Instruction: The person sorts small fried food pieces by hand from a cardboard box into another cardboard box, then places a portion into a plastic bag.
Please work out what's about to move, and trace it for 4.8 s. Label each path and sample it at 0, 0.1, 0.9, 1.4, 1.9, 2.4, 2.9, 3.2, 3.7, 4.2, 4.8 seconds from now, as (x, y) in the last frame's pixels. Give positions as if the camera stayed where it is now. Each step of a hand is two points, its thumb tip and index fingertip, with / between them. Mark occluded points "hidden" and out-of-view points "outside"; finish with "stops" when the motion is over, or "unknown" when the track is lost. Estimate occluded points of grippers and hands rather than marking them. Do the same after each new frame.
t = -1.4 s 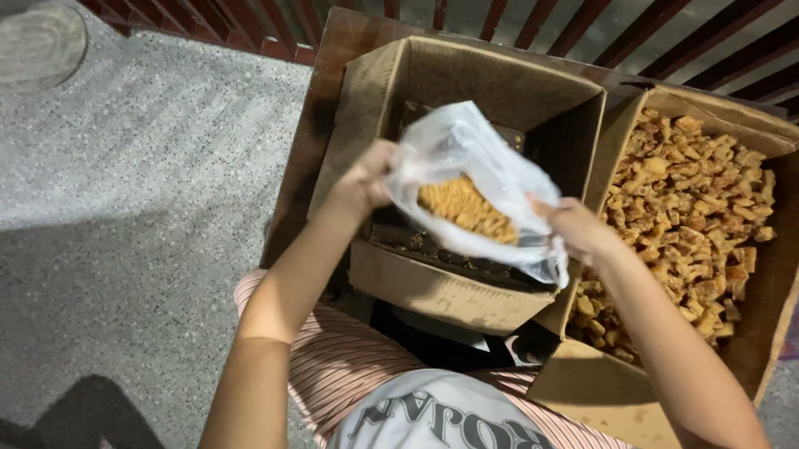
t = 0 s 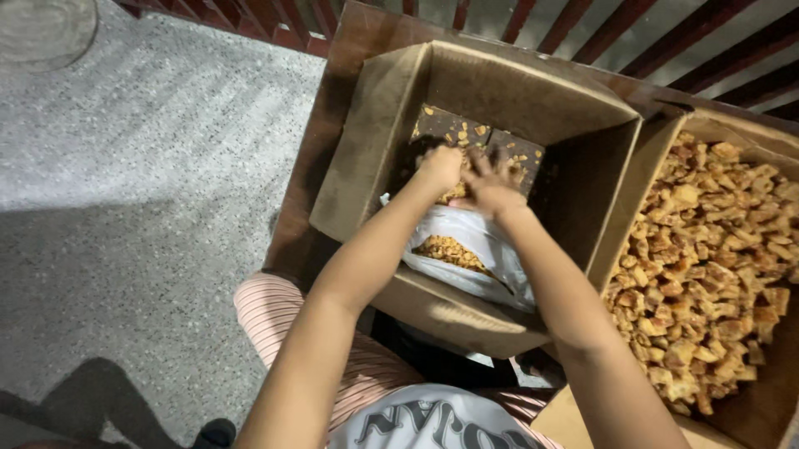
handful of small fried crumbs: (464, 181) (455, 183) (507, 158) (517, 158) (517, 158) (521, 150) (495, 158) (489, 158) (488, 159) (489, 153) (477, 205)
single golden fried piece: hidden hidden hidden hidden hidden (541, 123) (521, 126) (514, 127) (503, 140) (510, 144) (525, 143)
left hand: (462, 175)/(459, 154) (457, 177)/(451, 161) (491, 129)/(500, 140) (491, 125)/(503, 133) (498, 127)/(508, 124) (488, 129)/(494, 137) (490, 134)/(505, 140) (491, 135)/(503, 140) (496, 137)/(506, 144) (497, 133)/(504, 141) (498, 207)/(489, 214)
right hand: (458, 207)/(453, 167) (454, 209)/(432, 179) (533, 139)/(506, 135) (535, 143)/(514, 136) (521, 141)/(506, 126) (552, 128)/(522, 117) (522, 135)/(517, 122) (530, 133)/(512, 123) (506, 148)/(509, 130) (511, 153)/(517, 131) (517, 149)/(528, 138)

